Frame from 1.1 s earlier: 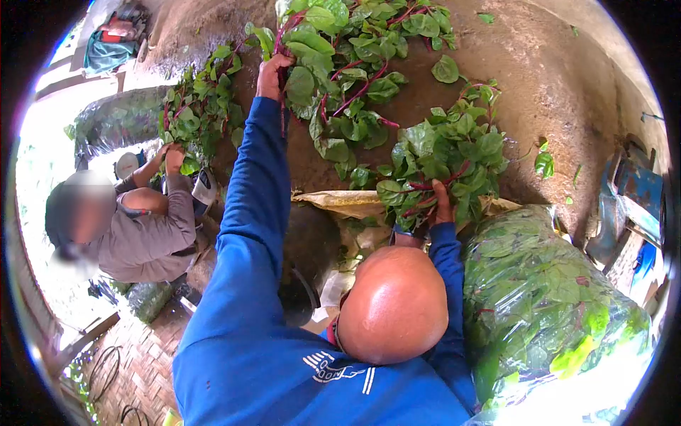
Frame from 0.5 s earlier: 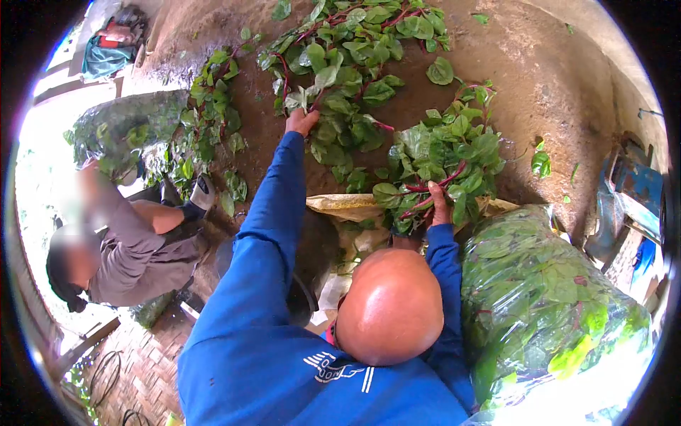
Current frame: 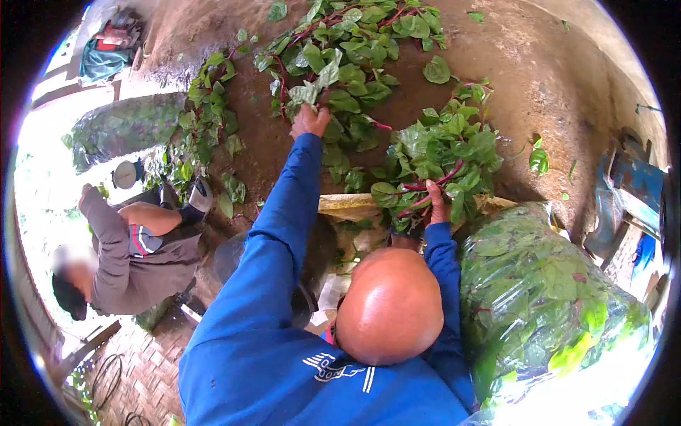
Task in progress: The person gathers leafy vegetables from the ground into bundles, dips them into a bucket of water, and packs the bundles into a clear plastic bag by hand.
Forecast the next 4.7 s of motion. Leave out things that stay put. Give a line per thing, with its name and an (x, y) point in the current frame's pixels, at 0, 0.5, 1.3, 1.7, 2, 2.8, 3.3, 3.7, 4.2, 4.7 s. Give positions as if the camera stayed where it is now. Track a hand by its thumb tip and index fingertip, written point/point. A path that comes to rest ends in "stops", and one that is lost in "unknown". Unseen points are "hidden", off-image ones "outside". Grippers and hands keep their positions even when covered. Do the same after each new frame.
bundle of red-stemmed leafy greens: (442, 157) (442, 155) (439, 141) (427, 129) (426, 120) (432, 122) (416, 112) (282, 98) (199, 273) (274, 279)
leafy vegetable sprig: (335, 91) (324, 81) hidden hidden hidden hidden hidden hidden hidden hidden
left hand: (325, 107)/(308, 110) (306, 99)/(302, 99) (410, 179)/(403, 151) (412, 161)/(403, 163) (404, 167)/(389, 161) (395, 180)/(397, 159) (381, 142)/(382, 139) (242, 155)/(250, 157) (177, 311)/(186, 310) (253, 280)/(262, 283)
right hand: (432, 182)/(428, 180) (431, 183)/(427, 180) (412, 172)/(433, 172) (402, 169)/(413, 159) (438, 146)/(413, 147) (431, 160)/(416, 157) (431, 161)/(411, 164) (432, 204)/(420, 205) (422, 243)/(418, 238) (422, 260)/(419, 257)

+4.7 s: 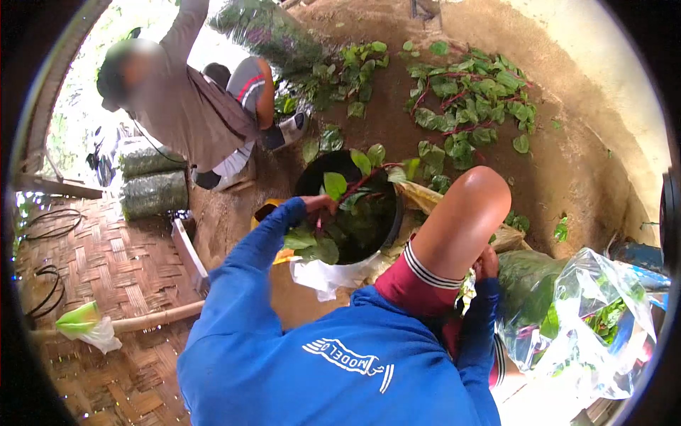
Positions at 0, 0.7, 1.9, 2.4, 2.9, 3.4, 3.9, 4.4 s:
bundle of red-stemmed leafy greens: (346, 213) (361, 207) (324, 200) (327, 185) (447, 102) (593, 128) hidden hidden
clear plastic bag of greens: (569, 314) (569, 314) (569, 314) (569, 314) (569, 314) (569, 314) (577, 309) (529, 324)
left hand: (328, 202)/(330, 212) (357, 213)/(357, 221) (290, 183)/(295, 187) (292, 177)/(286, 163) (426, 66)/(405, 53) (595, 94)/(573, 58) unknown
right hand: (483, 242)/(477, 243) (481, 244)/(475, 246) (474, 255)/(472, 252) (471, 324)/(476, 313) (583, 372)/(601, 368) unknown

